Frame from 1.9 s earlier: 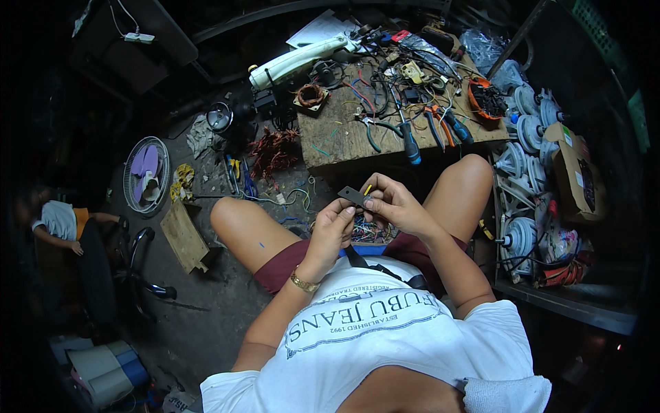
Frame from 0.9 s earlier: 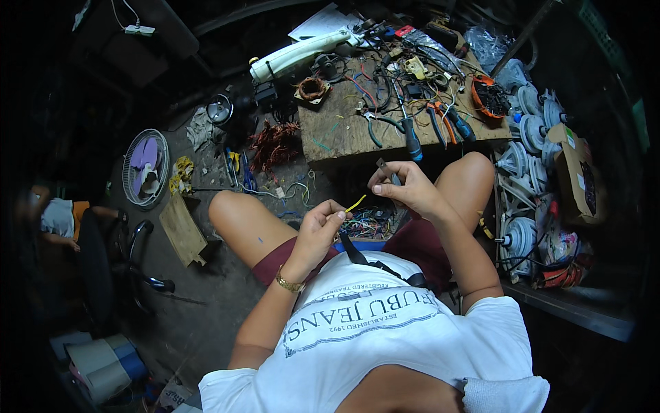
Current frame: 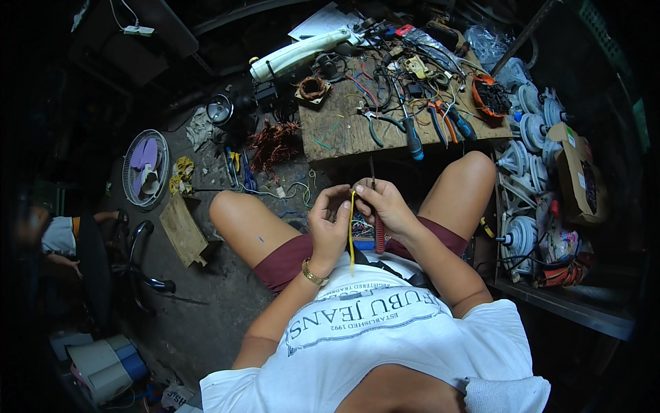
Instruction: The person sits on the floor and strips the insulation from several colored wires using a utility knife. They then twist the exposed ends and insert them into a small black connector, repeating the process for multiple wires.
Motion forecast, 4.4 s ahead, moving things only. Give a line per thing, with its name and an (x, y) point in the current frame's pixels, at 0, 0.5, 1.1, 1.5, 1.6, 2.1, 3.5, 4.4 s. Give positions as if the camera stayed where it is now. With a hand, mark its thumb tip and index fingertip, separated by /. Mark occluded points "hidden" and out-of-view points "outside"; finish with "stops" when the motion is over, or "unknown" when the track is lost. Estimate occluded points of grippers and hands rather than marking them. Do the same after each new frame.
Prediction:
red-handled utility knife: (377, 215) (371, 192) (363, 193) (356, 191) (355, 190) (348, 188) (385, 166) (392, 185)
yellow wire: (352, 226) (345, 213) (341, 210) (340, 202) (337, 195) (332, 178) (357, 177) (359, 160)
left hand: (352, 201)/(349, 191) (351, 195)/(351, 193) (326, 177)/(329, 178) (337, 176)/(340, 176) (321, 169)/(324, 169) (306, 150)/(308, 154) (358, 173)/(362, 170) (345, 174)/(348, 177)
right hand: (357, 185)/(356, 195) (356, 182)/(358, 188) (350, 184)/(353, 182) (344, 175)/(346, 184) (342, 180)/(345, 188) (331, 189)/(339, 185) (364, 163)/(368, 160) (387, 159)/(377, 152)

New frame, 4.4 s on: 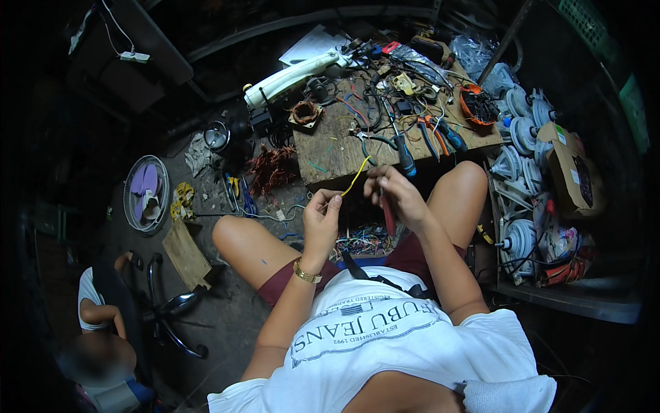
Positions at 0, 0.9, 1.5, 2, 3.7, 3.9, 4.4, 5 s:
red-handled utility knife: (386, 202) (371, 208) (378, 199) (419, 178) (360, 191) (362, 195) (375, 209) (382, 195)
yellow wire: (353, 181) (362, 193) (350, 216) (340, 230) (338, 200) (340, 199) (349, 199) (340, 193)
left hand: (340, 196)/(343, 198) (345, 213)/(347, 215) (338, 229)/(341, 231) (326, 243)/(328, 244) (335, 202)/(333, 204) (338, 202)/(336, 200) (342, 210)/(342, 210) (333, 198)/(331, 198)
right hand: (379, 178)/(369, 172) (361, 203)/(358, 194) (367, 194)/(364, 188) (409, 158)/(405, 149) (343, 192)/(342, 192) (346, 192)/(347, 195) (359, 181)/(360, 188) (360, 200)/(355, 187)

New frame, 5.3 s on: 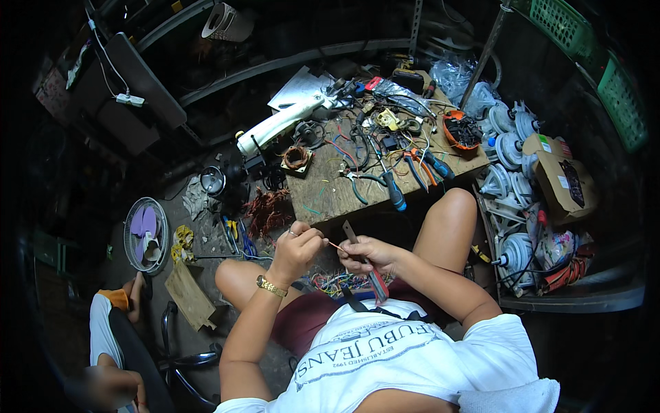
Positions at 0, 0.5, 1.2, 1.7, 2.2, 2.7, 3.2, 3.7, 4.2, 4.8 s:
red-handled utility knife: (367, 264) (361, 230) (375, 204) (406, 179) (432, 166) (440, 160) (430, 165) (413, 172) (390, 193) (373, 224)
yellow wire: (333, 245) (328, 226) (264, 203) hidden hidden hidden hidden hidden hidden hidden
blue wire: hidden hidden hidden hidden (359, 82) (369, 100) (381, 124) (396, 156) (366, 204) (339, 205)
left hand: (320, 241)/(319, 242) (316, 228)/(313, 230) (265, 205)/(263, 204) (230, 180)/(231, 179) (358, 92)/(359, 93) (372, 81)/(371, 79) (367, 74)/(368, 77) (386, 169)/(387, 164) (356, 213)/(358, 210) (325, 224)/(328, 224)
right hand: (344, 246)/(347, 257) (342, 231)/(343, 227) (365, 195)/(360, 189) (407, 152)/(400, 150) (437, 148)/(428, 146) (444, 147)/(436, 145) (429, 148)/(422, 148) (405, 153)/(403, 154) (383, 172)/(382, 172) (373, 206)/(366, 198)

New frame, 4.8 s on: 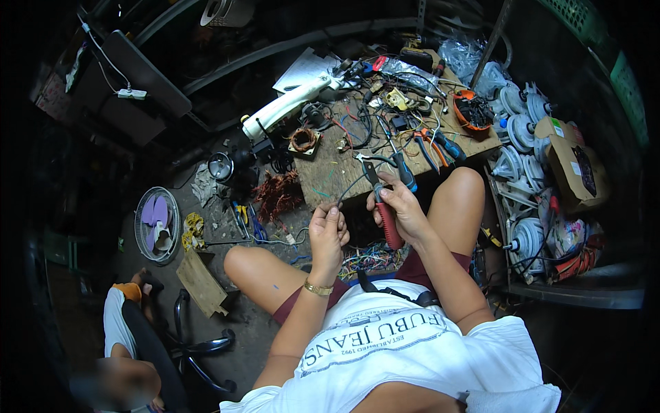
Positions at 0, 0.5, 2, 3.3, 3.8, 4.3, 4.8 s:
red-handled utility knife: (384, 206) (359, 221) (376, 234) (381, 228) (388, 218) (390, 221) (383, 227)
blue wire: (349, 187) (350, 206) (357, 209) (366, 228) (362, 235) (357, 232) (366, 232)
left hand: (335, 206)/(338, 207) (345, 218)/(345, 215) (341, 229)/(343, 232) (352, 247)/(353, 247) (350, 252)/(349, 253) (343, 246)/(345, 247) (361, 233)/(368, 240)
right hand: (384, 188)/(377, 180) (352, 216)/(349, 209) (368, 226)/(363, 223) (373, 221)/(369, 218) (385, 203)/(381, 202) (383, 210)/(376, 207) (377, 221)/(373, 218)

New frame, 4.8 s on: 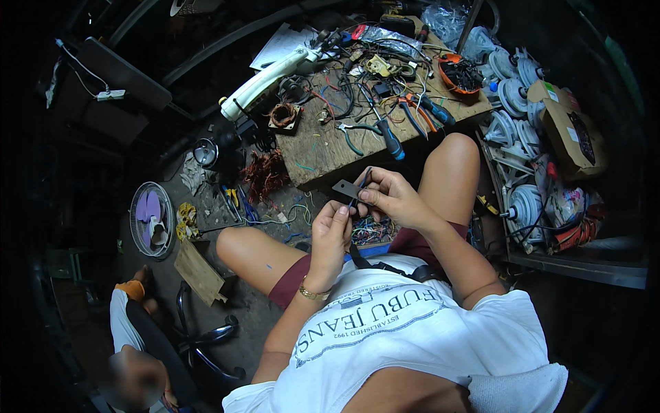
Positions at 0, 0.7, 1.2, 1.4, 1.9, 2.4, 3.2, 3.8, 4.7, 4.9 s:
red-handled utility knife: (367, 198) (373, 197) (392, 180) (384, 177) (366, 205) (369, 203) (393, 185) (387, 194) (379, 199) (377, 196)
blue wire: (350, 205) (349, 219) (339, 211) (343, 213) (342, 224) (341, 249) (333, 233) (350, 199) stops
left hand: (344, 206)/(352, 213) (345, 220)/(348, 229) (331, 219)/(338, 227) (336, 212)/(343, 217) (344, 204)/(351, 207) (348, 209)/(355, 212) (348, 209)/(350, 214) (346, 195)/(345, 190) (343, 189)/(343, 192) (340, 187)/(342, 188)
right hand: (360, 192)/(356, 190) (366, 187)/(363, 187) (368, 179)/(365, 175) (359, 182)/(363, 183) (358, 200)/(350, 192) (360, 197)/(357, 193) (364, 194)/(368, 195) (360, 186)/(363, 195) (350, 192)/(355, 189) (351, 188)/(356, 185)

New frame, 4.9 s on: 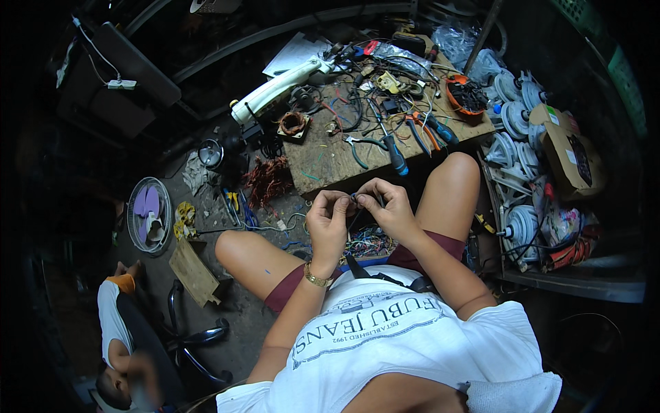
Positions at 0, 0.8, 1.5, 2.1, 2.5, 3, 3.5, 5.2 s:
red-handled utility knife: (382, 209) (387, 213) (381, 199) (366, 183) (360, 178) (354, 172) (351, 171) (385, 154)
blue wire: (354, 211) (355, 191) (364, 186) (360, 174) (354, 159) (346, 139) (363, 170) (343, 149)
left hand: (346, 197)/(348, 198) (328, 190)/(330, 180) (358, 194)/(353, 194) (360, 190)/(359, 201) (369, 171)/(364, 179) (354, 151)/(352, 161) (349, 140)/(348, 158) (325, 141)/(313, 135)
right hand: (357, 199)/(362, 196) (380, 179)/(377, 183) (366, 186)/(366, 187) (361, 146)/(362, 150) (354, 140)/(354, 142) (336, 128)/(340, 128) (341, 127)/(344, 129) (356, 158)/(360, 145)

